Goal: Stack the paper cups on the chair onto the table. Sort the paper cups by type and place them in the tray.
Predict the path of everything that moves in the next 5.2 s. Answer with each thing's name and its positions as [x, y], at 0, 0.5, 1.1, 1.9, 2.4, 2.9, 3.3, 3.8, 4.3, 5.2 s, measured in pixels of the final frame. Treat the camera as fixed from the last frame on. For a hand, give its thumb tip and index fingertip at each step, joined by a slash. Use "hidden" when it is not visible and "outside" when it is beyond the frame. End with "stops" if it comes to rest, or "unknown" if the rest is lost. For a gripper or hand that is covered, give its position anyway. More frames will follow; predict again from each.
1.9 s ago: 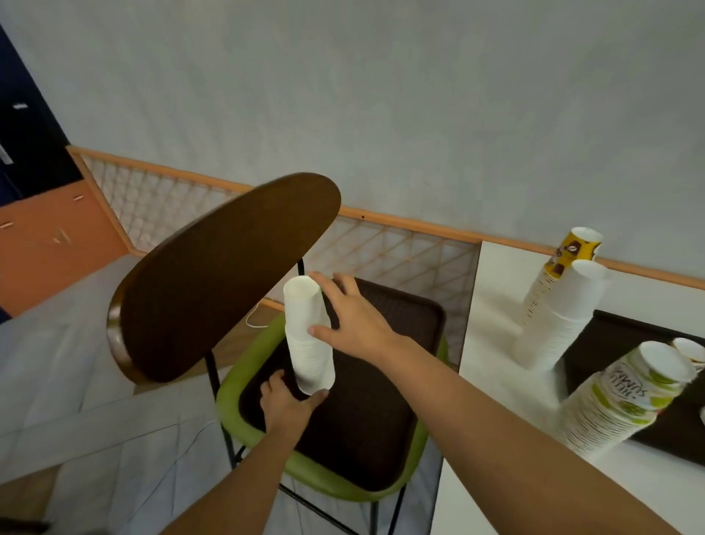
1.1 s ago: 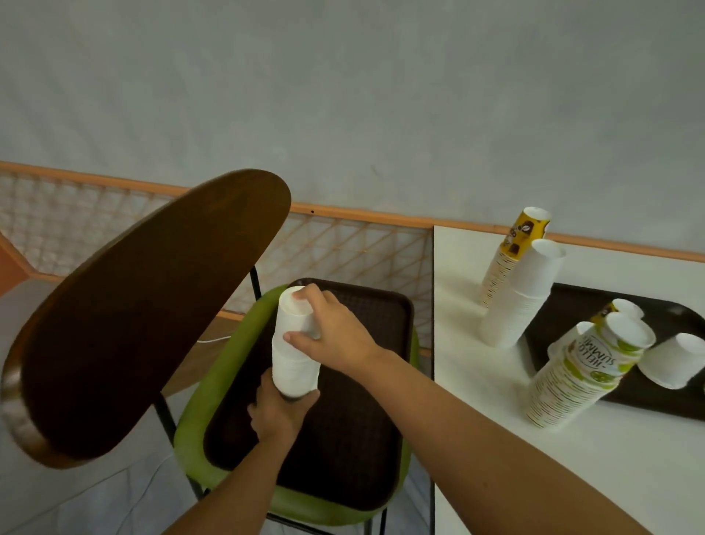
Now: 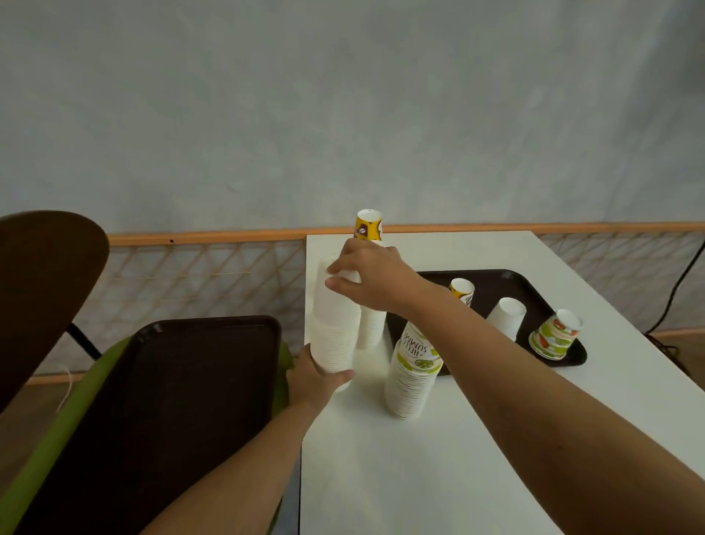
stack of white paper cups: [334, 322] [357, 318] stops
tall stack of fruit-print paper cups: [415, 367] [415, 367] [415, 367] [415, 367] [420, 354] [431, 350] [448, 339] [467, 335] [496, 315] [512, 306]
left hand: [357, 374]/[320, 346] [373, 368]/[343, 342] [350, 369]/[327, 354] [376, 399]/[376, 381] [436, 406]/[395, 372] [452, 399]/[402, 377] [476, 394]/[420, 368] [483, 397]/[442, 365] [508, 376]/[462, 347] [547, 346]/[498, 328]
right hand: [325, 275]/[326, 265] [351, 282]/[350, 277] [375, 246]/[362, 242] [413, 317]/[414, 274] [427, 334]/[422, 295] [441, 326]/[436, 284] [457, 328]/[449, 295] [476, 310]/[470, 278] [512, 290]/[506, 255] [617, 212]/[607, 193]

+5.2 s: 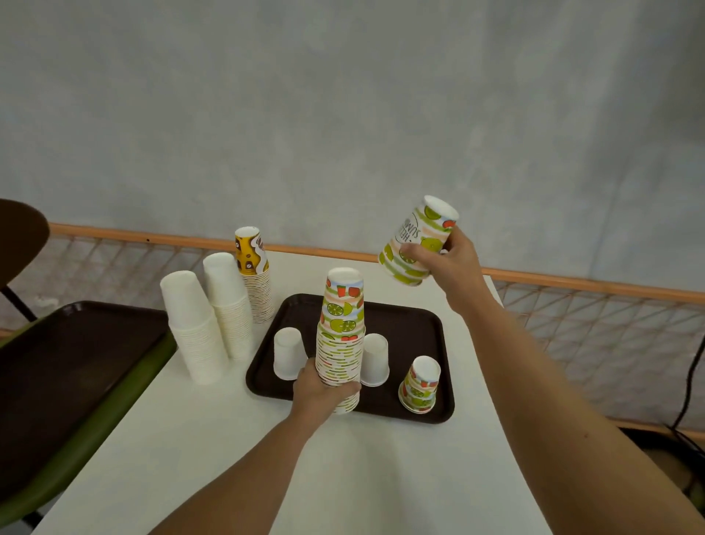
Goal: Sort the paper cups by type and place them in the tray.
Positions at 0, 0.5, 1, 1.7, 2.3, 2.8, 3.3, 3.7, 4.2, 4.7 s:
tall stack of fruit-print paper cups: [340, 338] [352, 338] [354, 337] [369, 345] [363, 372] [362, 359] [364, 354] [365, 347] [370, 353] [369, 370]
small bunch of fruit-print paper cups: [419, 240] [433, 342] [425, 383] [425, 383] [425, 383] [425, 383] [425, 383] hidden hidden hidden
small bunch of fruit-print paper cups: hidden hidden hidden hidden [391, 285] [439, 281] [429, 349] [425, 377] stops
left hand: [361, 385]/[330, 358] [380, 387]/[342, 358] [378, 384]/[345, 356] [385, 396]/[354, 367] [382, 410]/[350, 381] [380, 403]/[348, 376] [381, 399]/[353, 372] [382, 392]/[354, 364] [386, 397]/[357, 368] [389, 398]/[361, 368]
right hand: [401, 249]/[418, 230] [415, 349]/[434, 326] [410, 355]/[434, 329] [368, 315]/[376, 295] [382, 286]/[392, 267] [428, 281]/[442, 269] [415, 356]/[435, 334] [409, 307]/[431, 284] [367, 324]/[373, 307] [374, 304]/[385, 287]

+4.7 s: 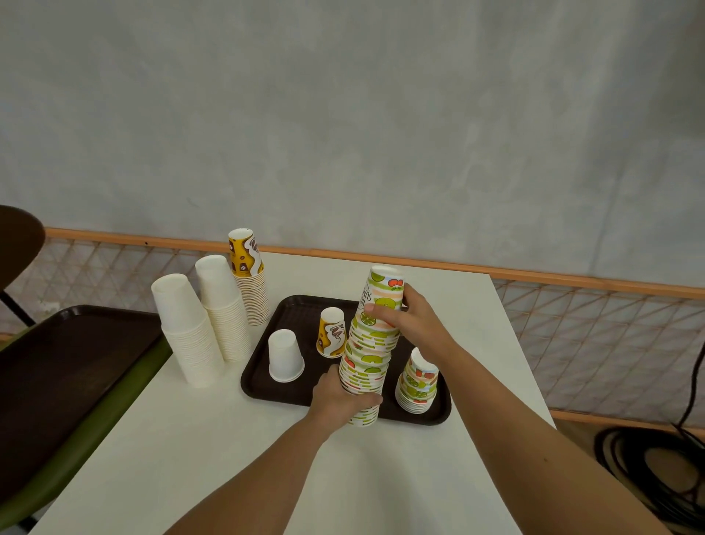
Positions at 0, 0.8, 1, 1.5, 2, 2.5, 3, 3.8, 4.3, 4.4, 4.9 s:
tall stack of fruit-print paper cups: [365, 372] [363, 364] [363, 361] [365, 358] [368, 355] [368, 356] [364, 371] [368, 359] [365, 358] [365, 358] [370, 352]
small bunch of fruit-print paper cups: [379, 306] [435, 279] [438, 307] [423, 358] [422, 373] [422, 373] [422, 373] [422, 373] hidden hidden hidden
small bunch of fruit-print paper cups: hidden hidden hidden hidden hidden hidden [389, 296] [442, 310] [426, 362] stops
left hand: [383, 400]/[355, 370] [381, 403]/[352, 377] [381, 400]/[353, 374] [382, 397]/[354, 371] [386, 395]/[360, 367] [385, 398]/[358, 369] [384, 399]/[356, 369] [386, 390]/[359, 364] [384, 391]/[356, 365] [386, 391]/[358, 364] [390, 382]/[367, 352]
right hand: [365, 305]/[377, 287] [422, 276]/[435, 263] [425, 302]/[442, 290] [407, 349]/[433, 322] [379, 313]/[395, 292] [360, 328]/[370, 311] [376, 294]/[386, 281] [428, 310]/[445, 298] [413, 333]/[439, 307] [416, 324]/[439, 300] [358, 340]/[383, 296]

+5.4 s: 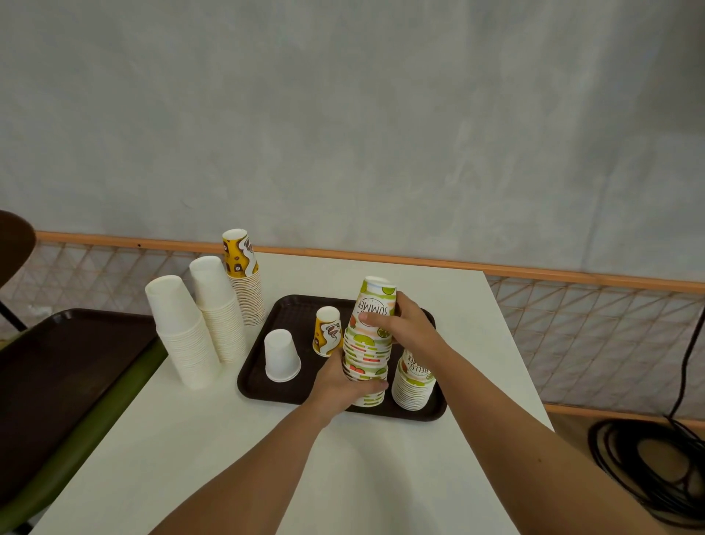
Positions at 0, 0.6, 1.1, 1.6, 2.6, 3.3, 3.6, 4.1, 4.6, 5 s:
tall stack of fruit-print paper cups: [368, 344] [370, 364] [372, 348] [368, 346] [361, 327] [334, 360] [335, 356] [361, 336] [377, 309] [386, 299]
small bunch of fruit-print paper cups: hidden [384, 296] [429, 258] [428, 325] [418, 354] [418, 354] [418, 354] hidden hidden hidden
small bunch of fruit-print paper cups: hidden hidden hidden hidden hidden [380, 270] [432, 278] [425, 338] [429, 343] [429, 343]
left hand: [389, 384]/[364, 348] [392, 383]/[366, 349] [392, 383]/[367, 350] [387, 381]/[362, 348] [384, 365]/[356, 328] [360, 398]/[335, 352] [360, 390]/[335, 350] [381, 367]/[353, 336] [394, 339]/[369, 314] [398, 332]/[370, 303]
right hand: [359, 314]/[372, 296] [370, 295]/[385, 277] [415, 258]/[430, 244] [415, 328]/[434, 306] [343, 324]/[356, 303] [361, 275]/[380, 262] [408, 284]/[438, 270] [405, 325]/[438, 297] [382, 273]/[407, 246] [361, 299]/[365, 282]

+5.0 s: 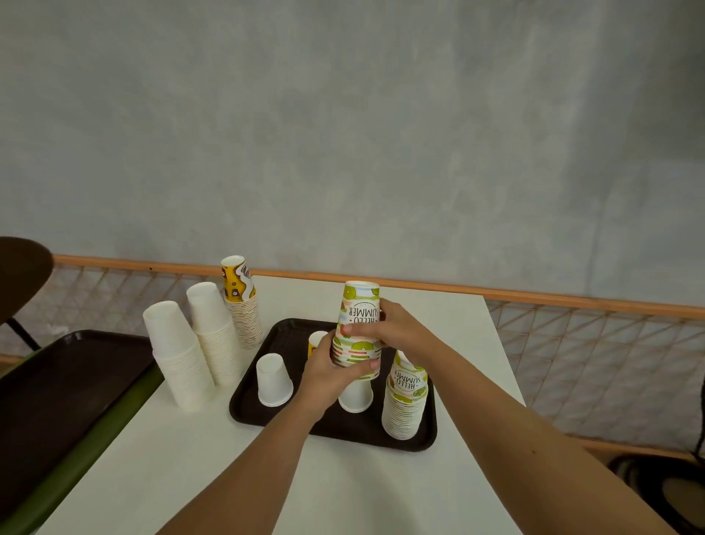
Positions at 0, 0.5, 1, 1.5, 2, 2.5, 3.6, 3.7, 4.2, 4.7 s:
tall stack of fruit-print paper cups: [358, 329] [356, 354] [347, 351] [349, 346] [354, 329] [400, 299] [414, 352] stops
small bunch of fruit-print paper cups: hidden [374, 289] [411, 286] [414, 336] [409, 367] [409, 367] hidden hidden hidden hidden
left hand: [377, 360]/[353, 331] [375, 372]/[353, 342] [365, 376]/[345, 352] [367, 371]/[347, 348] [373, 354]/[351, 333] [421, 329]/[399, 306] [315, 342]/[313, 326] [288, 350]/[285, 337] [202, 402]/[194, 394] [189, 409]/[158, 396]
right hand: [340, 328]/[348, 310] [355, 298]/[364, 284] [393, 292]/[411, 274] [397, 348]/[417, 324] [396, 302]/[414, 277] [403, 285]/[410, 264] [340, 298]/[345, 284] [310, 312]/[314, 298] [227, 357]/[228, 344] [180, 355]/[184, 335]

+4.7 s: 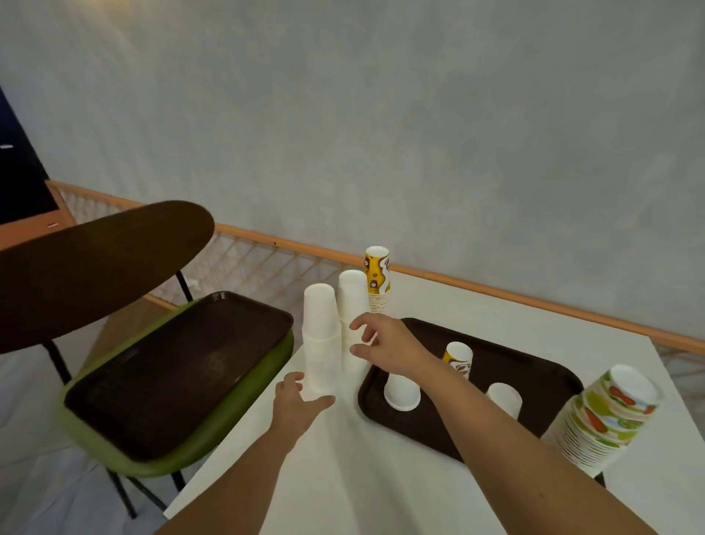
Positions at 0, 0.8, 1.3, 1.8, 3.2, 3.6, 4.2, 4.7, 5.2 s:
stack of white paper cups: [322, 340] [317, 330] [323, 337] [329, 347] [429, 377] [426, 368] [427, 356] [434, 347] [445, 349]
small bunch of white paper cups: hidden hidden hidden hidden [458, 299] [496, 252] [509, 345] [506, 376] [495, 403]
left hand: [335, 395]/[304, 373] [333, 380]/[314, 351] [333, 384]/[316, 356] [335, 400]/[322, 368] [439, 443]/[410, 394] [434, 425]/[411, 380] [437, 411]/[416, 368] [450, 400]/[425, 359] [460, 402]/[433, 361]
right hand: [347, 343]/[348, 323] [309, 316]/[319, 290] [310, 319]/[328, 302] [314, 316]/[351, 285] [438, 295]/[471, 267] [489, 250]/[534, 231] [494, 340]/[537, 330] [487, 376]/[531, 362] [494, 308]/[517, 298]

